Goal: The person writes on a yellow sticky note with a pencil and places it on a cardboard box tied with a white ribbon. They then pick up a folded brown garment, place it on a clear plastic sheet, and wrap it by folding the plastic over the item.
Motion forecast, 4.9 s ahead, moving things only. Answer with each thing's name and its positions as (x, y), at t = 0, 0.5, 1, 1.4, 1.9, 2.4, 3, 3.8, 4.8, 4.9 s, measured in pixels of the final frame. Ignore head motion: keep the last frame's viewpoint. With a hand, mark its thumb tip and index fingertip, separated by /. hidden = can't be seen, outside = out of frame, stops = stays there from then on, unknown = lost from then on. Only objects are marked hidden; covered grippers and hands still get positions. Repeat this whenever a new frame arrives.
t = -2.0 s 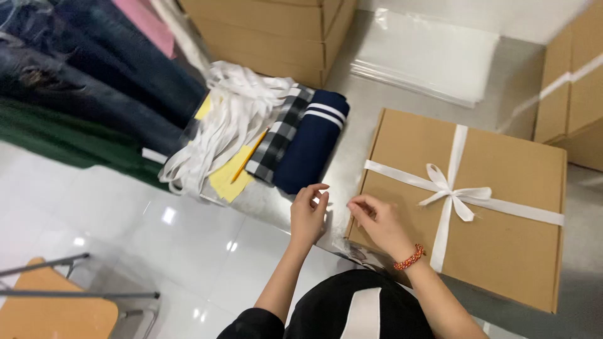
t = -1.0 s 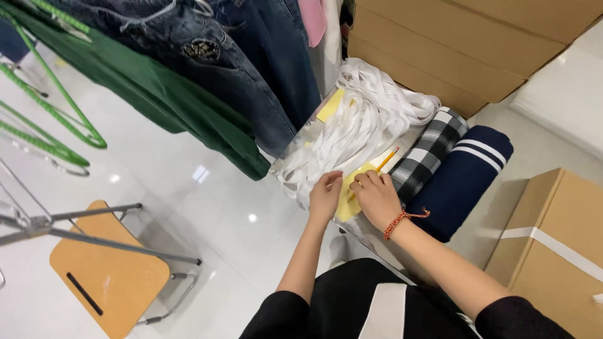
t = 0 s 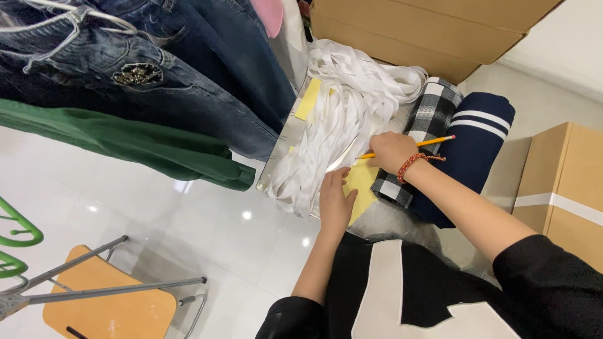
yellow pencil: (407, 147) (403, 149) (478, 143) outside outside outside outside outside outside outside
yellow sticky note with writing: (363, 173) (363, 170) (428, 155) outside outside outside outside outside outside outside
left hand: (355, 195)/(348, 170) (354, 193)/(347, 170) (354, 183)/(358, 178) outside outside outside outside outside stops
right hand: (369, 162)/(373, 151) (364, 158)/(367, 154) (443, 139)/(446, 132) outside outside outside outside outside outside outside

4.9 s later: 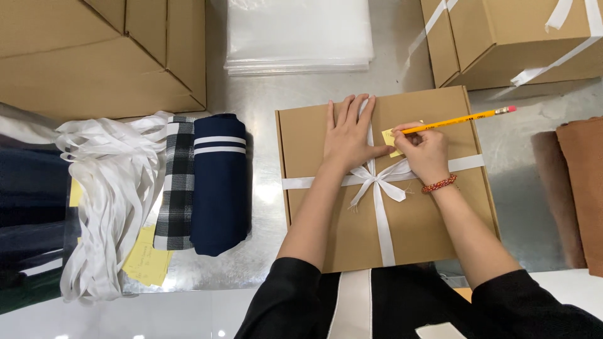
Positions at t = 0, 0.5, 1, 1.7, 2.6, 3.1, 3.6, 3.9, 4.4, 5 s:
yellow pencil: (453, 121) (457, 122) (461, 120) (460, 139) (431, 161) (418, 148) (483, 113) (461, 115) (465, 113) (468, 114)
yellow sticky note with writing: (396, 141) (395, 141) (396, 141) (407, 137) (404, 131) (409, 131) (406, 130) (398, 131) stops
left hand: (391, 151)/(373, 98) (393, 151)/(374, 98) (393, 151)/(373, 99) (393, 151)/(381, 105) (378, 134)/(384, 129) (395, 129)/(385, 131) (392, 141)/(386, 121) (393, 142)/(382, 124) stops
right hand: (396, 135)/(393, 131) (400, 134)/(398, 129) (402, 134)/(400, 130) (425, 118)/(432, 113) (418, 129)/(436, 129) (423, 117)/(436, 115) (422, 107)/(418, 108) (402, 119)/(403, 114) (406, 119)/(406, 115) (411, 119)/(410, 114)

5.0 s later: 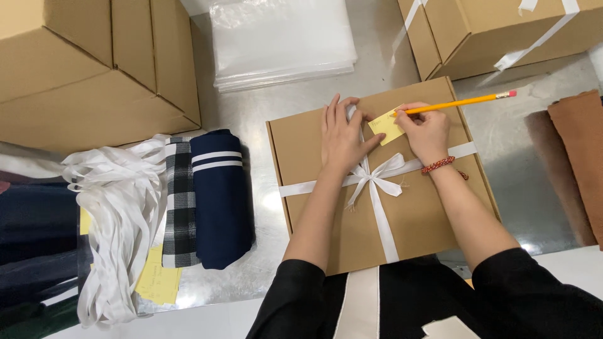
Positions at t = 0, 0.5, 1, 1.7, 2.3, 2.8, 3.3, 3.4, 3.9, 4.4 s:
yellow pencil: (453, 104) (456, 104) (460, 101) (465, 102) (471, 103) (448, 123) (441, 115) (439, 119) (445, 115) (530, 98)
left hand: (383, 137)/(368, 122) (381, 137)/(367, 121) (380, 137)/(366, 121) (381, 138)/(367, 121) (382, 142)/(362, 110) (384, 143)/(365, 114) (382, 144)/(367, 117) (383, 145)/(368, 117) (383, 146)/(367, 118) (385, 142)/(377, 115)
right hand: (398, 115)/(397, 110) (399, 113)/(399, 110) (403, 111)/(402, 109) (408, 111)/(407, 108) (415, 109)/(414, 105) (392, 121)/(392, 115) (389, 130)/(386, 126) (386, 127)/(385, 124) (393, 127)/(389, 123) (471, 91)/(466, 88)

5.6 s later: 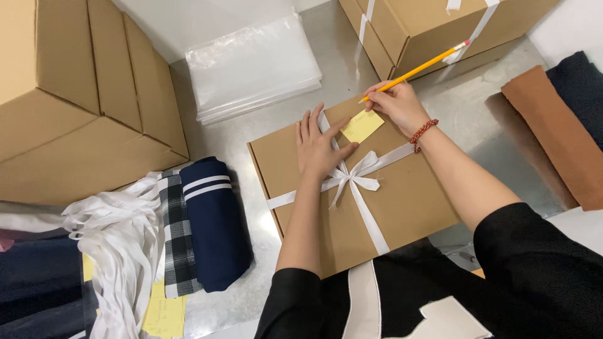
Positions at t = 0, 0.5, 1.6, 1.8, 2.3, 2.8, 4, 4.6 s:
yellow pencil: (415, 72) (411, 107) (412, 104) (411, 105) (413, 103) (417, 103) (434, 103) (401, 133)
right hand: (368, 94)/(364, 93) (365, 126)/(362, 121) (366, 124)/(363, 122) (367, 125)/(363, 123) (369, 124)/(366, 122) (373, 123)/(369, 120) (384, 111)/(380, 107) (383, 106)/(372, 98)

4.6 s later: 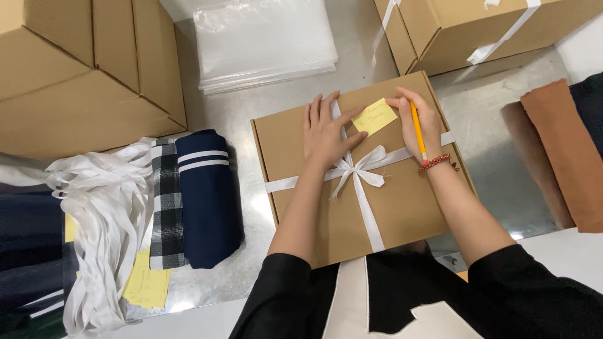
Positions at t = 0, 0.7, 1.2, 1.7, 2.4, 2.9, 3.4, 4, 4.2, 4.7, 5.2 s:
yellow pencil: (418, 131) (404, 123) (408, 126) (421, 123) (431, 130) (401, 133) (325, 141) (327, 130) (332, 123) (346, 109) (402, 126)
yellow sticky note with writing: (374, 117) (374, 117) (373, 117) (378, 119) (377, 122) (357, 131) (290, 141) (291, 136) (293, 128) (307, 103) (376, 101)
left hand: (366, 134)/(363, 109) (372, 132)/(371, 108) (372, 132)/(361, 113) (373, 134)/(362, 113) (354, 100)/(359, 104) (348, 134)/(349, 135) (281, 137)/(278, 129) (275, 153)/(258, 110) (276, 150)/(260, 112) (281, 151)/(262, 115) (345, 129)/(332, 132)
right hand: (404, 99)/(393, 90) (382, 106)/(383, 95) (381, 113)/(383, 110) (384, 110)/(387, 107) (388, 116)/(392, 113) (362, 117)/(364, 112) (296, 134)/(294, 123) (302, 123)/(303, 118) (302, 117)/(306, 114) (315, 94)/(322, 92) (384, 108)/(392, 101)

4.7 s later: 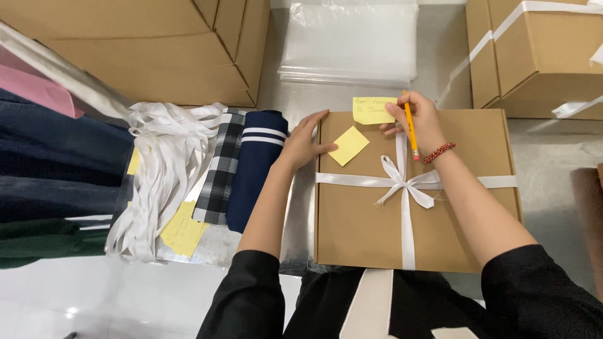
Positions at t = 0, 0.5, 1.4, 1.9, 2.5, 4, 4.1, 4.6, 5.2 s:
yellow pencil: (411, 126) (463, 157) (440, 169) (439, 164) (425, 155) (432, 185) (437, 177) (474, 188) (328, 177)
yellow sticky note with writing: (374, 110) (443, 126) (425, 141) (419, 146) (420, 143) (421, 144) (420, 144) (423, 149) (423, 149)
blank yellow sticky note: (348, 146) (343, 147) (343, 147) (343, 147) (343, 147) (343, 147) (343, 147) (350, 146) (202, 215)
left hand: (335, 148)/(328, 111) (403, 145)/(388, 144) (397, 159)/(388, 156) (401, 153)/(397, 154) (397, 161)/(401, 156) (401, 151)/(404, 126) (400, 150)/(407, 123) (353, 163)/(331, 143) (216, 211)/(191, 205)
right hand: (386, 104)/(392, 104) (449, 136)/(459, 131) (439, 148)/(444, 148) (427, 154)/(435, 149) (439, 154)/(441, 140) (421, 159)/(417, 154) (429, 152)/(426, 144) (461, 143)/(438, 133) (315, 220)/(315, 215)

